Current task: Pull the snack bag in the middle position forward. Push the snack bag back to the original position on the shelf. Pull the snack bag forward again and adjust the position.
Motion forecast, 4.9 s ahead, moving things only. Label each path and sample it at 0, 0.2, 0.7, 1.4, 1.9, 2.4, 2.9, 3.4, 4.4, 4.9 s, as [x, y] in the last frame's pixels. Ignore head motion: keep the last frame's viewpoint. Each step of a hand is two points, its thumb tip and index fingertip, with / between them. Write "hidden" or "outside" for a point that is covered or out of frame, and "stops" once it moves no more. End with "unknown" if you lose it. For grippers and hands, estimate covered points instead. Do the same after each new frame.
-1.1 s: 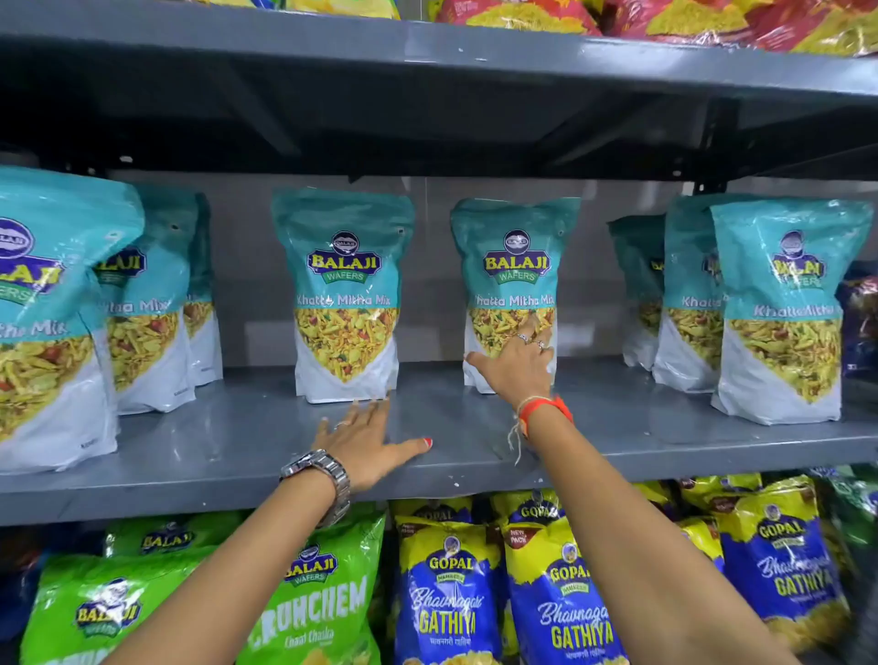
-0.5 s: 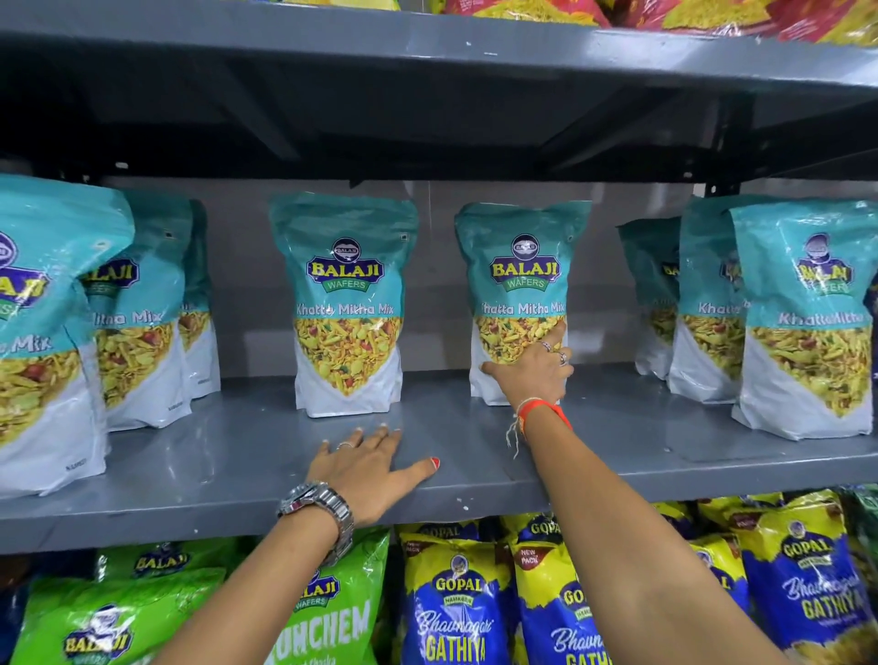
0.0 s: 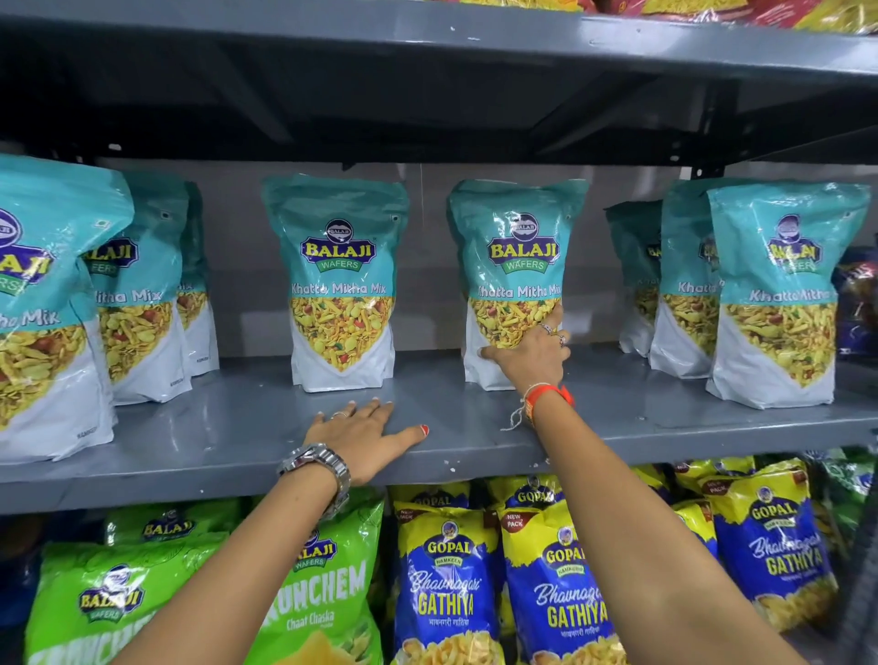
teal Balaji Khatta Mitha Mix snack bag: [517, 281] [524, 283] [540, 289] [547, 293] stops
teal Balaji Khatta Mitha Mix snack bag: [339, 282] [339, 282] [339, 282] [339, 282] [339, 282] [335, 281] [331, 284] [324, 294] [308, 302] [307, 301]
left hand: [424, 430]/[392, 398] [424, 431]/[390, 400] [424, 432]/[388, 400] [401, 431]/[364, 406] [283, 442]/[269, 411] [247, 448]/[238, 409] stops
right hand: [480, 347]/[563, 306] [487, 355]/[574, 311] [499, 374]/[595, 322] [487, 364]/[591, 296] [317, 350]/[392, 295] [294, 350]/[390, 303] [286, 356]/[387, 308] [267, 384]/[386, 333] [249, 387]/[394, 328] [253, 385]/[387, 328]

